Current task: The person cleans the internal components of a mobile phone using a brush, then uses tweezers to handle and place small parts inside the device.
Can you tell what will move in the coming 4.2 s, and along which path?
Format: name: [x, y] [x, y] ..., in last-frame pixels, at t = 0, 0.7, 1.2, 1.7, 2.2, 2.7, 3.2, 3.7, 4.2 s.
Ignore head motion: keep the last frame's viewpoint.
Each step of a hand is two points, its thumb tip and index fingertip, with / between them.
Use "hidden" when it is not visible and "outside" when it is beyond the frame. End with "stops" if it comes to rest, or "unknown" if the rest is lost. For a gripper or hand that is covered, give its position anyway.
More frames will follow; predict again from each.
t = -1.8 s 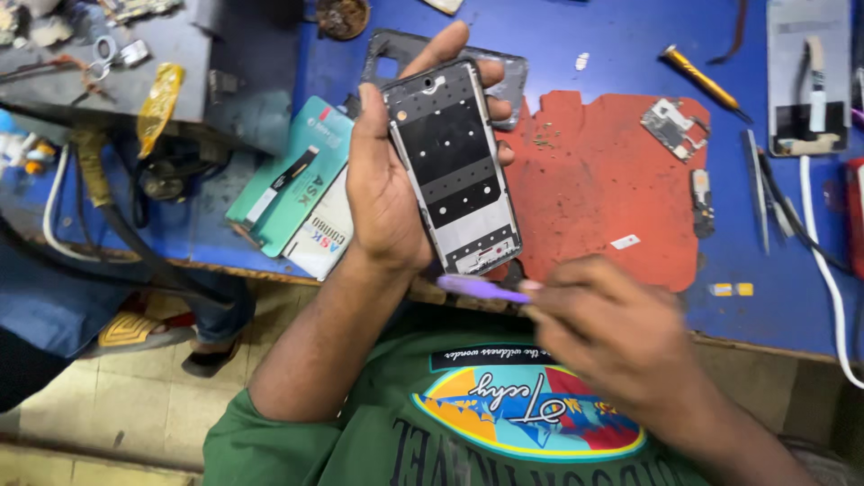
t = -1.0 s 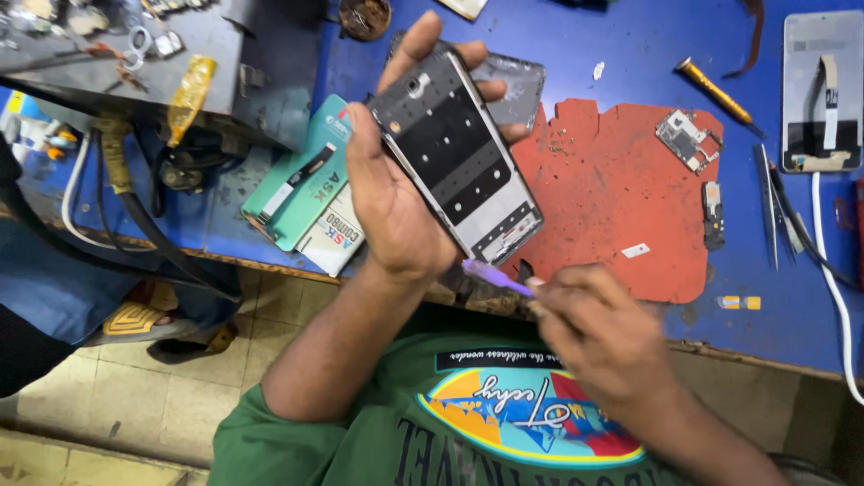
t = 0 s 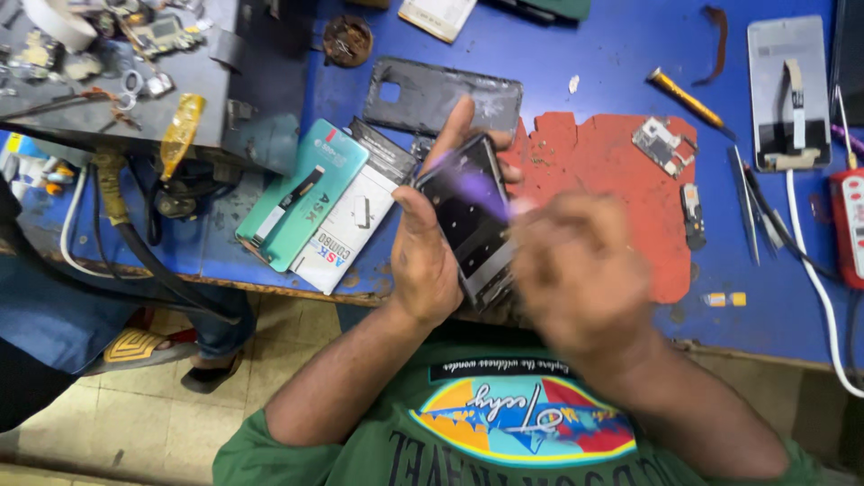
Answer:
disassembled phone frame: [471, 221] [401, 180] [450, 221] [496, 261] [501, 264] [521, 269] [561, 249] [545, 238] [541, 238]
purple toothbrush: [502, 209] [521, 237] [751, 199] [725, 209] stops
small razor blade piece: [619, 256] [619, 256] [619, 256] [624, 253] [630, 250] [618, 243] [561, 208] hidden hidden
left hand: [394, 202]/[461, 106] [290, 160]/[364, 59] [361, 161]/[441, 111] [427, 184]/[506, 159] [433, 190]/[511, 164] [452, 205]/[516, 166] [516, 253]/[530, 177] [513, 244]/[528, 179] [515, 244]/[528, 181]
right hand: [522, 218]/[532, 212] [520, 259]/[525, 244] [756, 206]/[767, 200] [617, 273]/[626, 262] [633, 259]/[646, 261] [622, 250]/[631, 243] [565, 225]/[573, 210] [545, 213]/[548, 197] [542, 208]/[547, 196]

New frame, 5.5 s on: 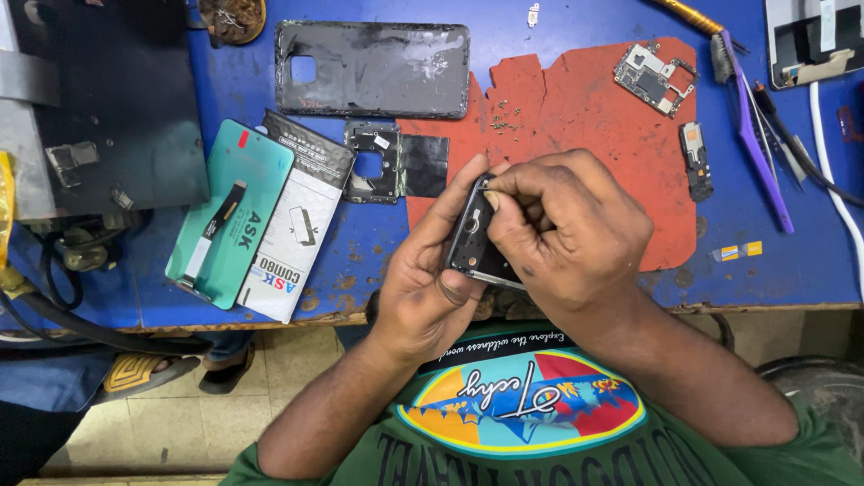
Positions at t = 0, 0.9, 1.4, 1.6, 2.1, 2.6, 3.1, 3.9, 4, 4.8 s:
disassembled phone frame: [494, 246] [490, 246] [486, 246] [480, 248] [503, 291] [468, 311] stops
left hand: [454, 281]/[477, 165] [447, 281]/[475, 163] [450, 282]/[475, 165] [450, 282]/[476, 161] [401, 277]/[479, 173] [391, 231]/[499, 190] [397, 235]/[499, 198] [413, 234]/[502, 206] [416, 232]/[505, 206] [404, 229]/[502, 197]
right hand: [497, 190]/[504, 181] [495, 207]/[501, 196] [488, 218]/[495, 203] [487, 215]/[492, 205] [503, 210]/[507, 198] [501, 223]/[500, 212] [498, 227]/[497, 216] stops

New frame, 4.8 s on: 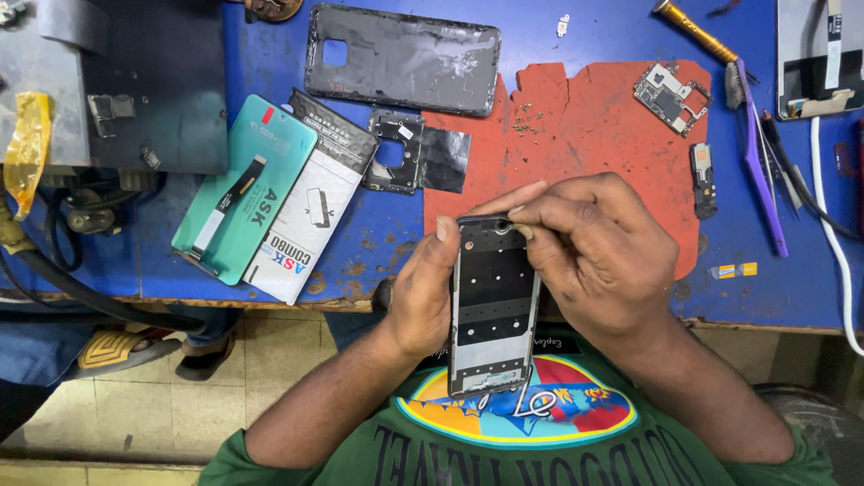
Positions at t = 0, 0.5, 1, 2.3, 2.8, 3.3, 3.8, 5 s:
disassembled phone frame: [494, 304] [497, 304] [525, 258] [500, 228] [503, 226] [504, 244] [493, 274] [509, 308]
purple toothbrush: [753, 158] [753, 158] [753, 158] [753, 158] [753, 158] [753, 158] [753, 158] [626, 249]
small razor blade piece: hidden hidden [506, 223] hidden hidden hidden [626, 179] [626, 179]
left hand: [438, 212]/[530, 192] [450, 215]/[526, 203] [448, 277]/[495, 154] [447, 273]/[493, 159] [450, 273]/[496, 162] [452, 275]/[496, 161] [394, 204]/[485, 139] [541, 270]/[570, 218]
right hand: [522, 219]/[528, 208] [520, 221]/[522, 211] [533, 226]/[539, 214] [496, 238]/[506, 224] [501, 233]/[510, 219] [516, 218]/[523, 205] [710, 179]/[716, 159] [612, 259]/[624, 246]

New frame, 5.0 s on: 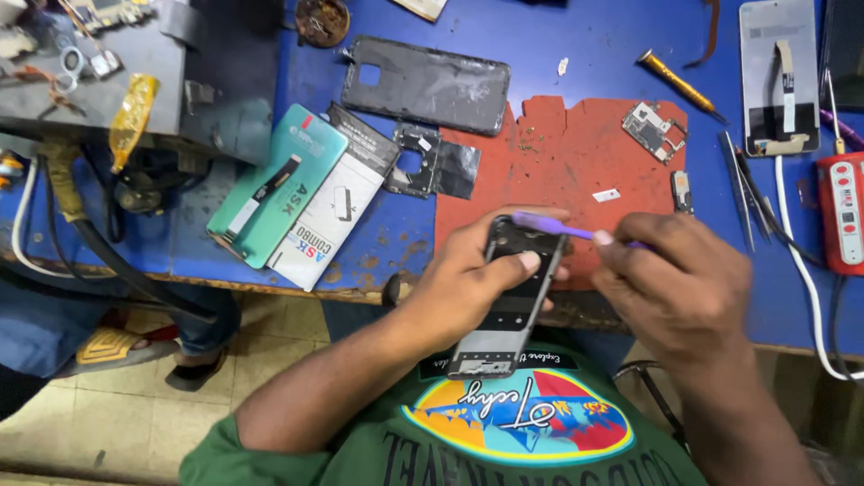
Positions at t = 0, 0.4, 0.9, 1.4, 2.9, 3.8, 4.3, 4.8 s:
disassembled phone frame: [508, 294] [505, 295] [506, 292] [510, 287] [494, 245] [495, 206] [483, 208] [461, 199]
purple toothbrush: [605, 239] [621, 240] [626, 238] [613, 233] [666, 217] [599, 178] [556, 162] [482, 208]
left hand: [535, 260]/[560, 219] [529, 258]/[558, 213] [532, 254]/[559, 209] [534, 251]/[557, 208] [508, 208]/[522, 139] [478, 152]/[490, 79] [386, 144]/[496, 101] [348, 121]/[466, 76]
right hand: [594, 252]/[603, 237] [604, 247]/[613, 247] [609, 246]/[621, 247] [607, 241]/[615, 236] [672, 225]/[681, 230] [604, 197]/[617, 191] [563, 201]/[577, 201] [492, 226]/[500, 224]

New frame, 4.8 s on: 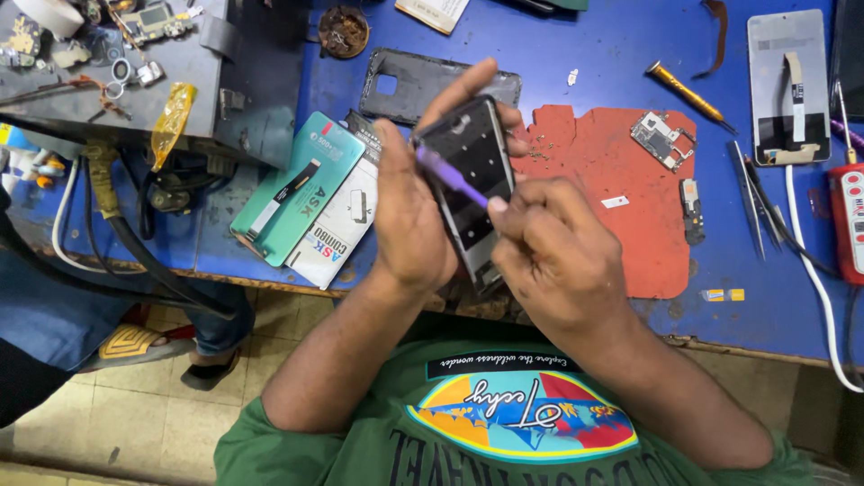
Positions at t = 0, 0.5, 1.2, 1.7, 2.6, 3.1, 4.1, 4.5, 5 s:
disassembled phone frame: [473, 196] [410, 145] [392, 149] [436, 156] [472, 186] [460, 177] [380, 146] [452, 175] [463, 195]
purple toothbrush: [491, 207] [537, 273] [528, 268] [535, 183] [512, 221] [533, 296] [555, 239] [747, 208] [731, 196]
left hand: [369, 119]/[479, 81] [290, 69]/[391, 30] [251, 98]/[353, 44] [305, 117]/[405, 46] [396, 76]/[504, 63] [379, 65]/[489, 53] [236, 110]/[343, 47] [317, 104]/[415, 45] [331, 116]/[434, 60]
right hand: [501, 224]/[509, 222] [548, 290]/[546, 276] [543, 287]/[554, 288] [549, 213]/[553, 203] [537, 245]/[544, 236] [552, 299]/[551, 281] [561, 258]/[565, 248] [758, 243]/[766, 234] [726, 216]/[732, 208]

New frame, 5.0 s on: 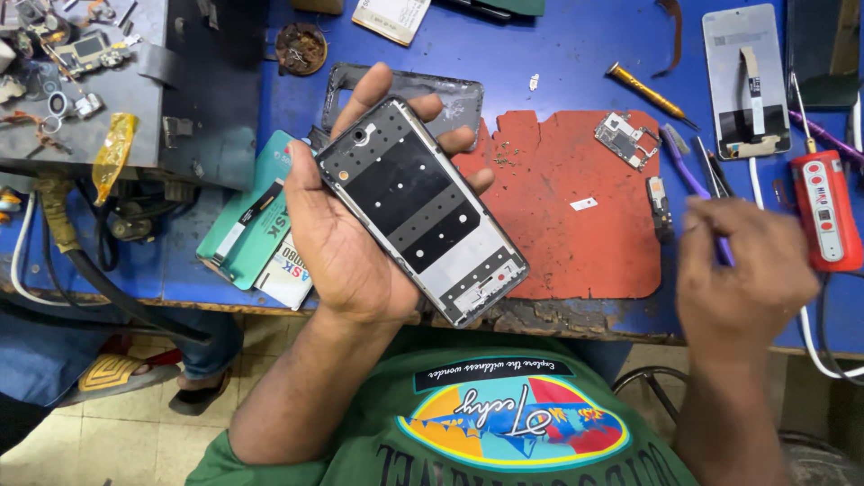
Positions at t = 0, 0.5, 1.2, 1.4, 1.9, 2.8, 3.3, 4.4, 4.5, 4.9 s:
disassembled phone frame: [421, 212] [454, 250] [493, 424] [430, 388] [433, 386] [422, 414] [427, 412] [450, 383] [493, 368] [499, 309]
purple toothbrush: [698, 190] [699, 218] [699, 218] [699, 218] [699, 218] [699, 218] [699, 218] [699, 218] [699, 218] hidden
left hand: [278, 145]/[378, 82] [300, 190]/[420, 115] [408, 402]/[478, 281] [440, 348]/[488, 290] [430, 383]/[426, 373] [420, 414]/[420, 399] [431, 417]/[426, 396] [450, 387]/[445, 372] [462, 406]/[454, 388] outside
right hand: [690, 211]/[694, 203] [536, 325]/[513, 264] [569, 396]/[570, 390] [484, 385]/[480, 377] [455, 384]/[444, 370] [444, 414]/[435, 401] [446, 408]/[441, 399] [545, 376]/[538, 334] [518, 374]/[509, 340] [499, 326]/[494, 298]

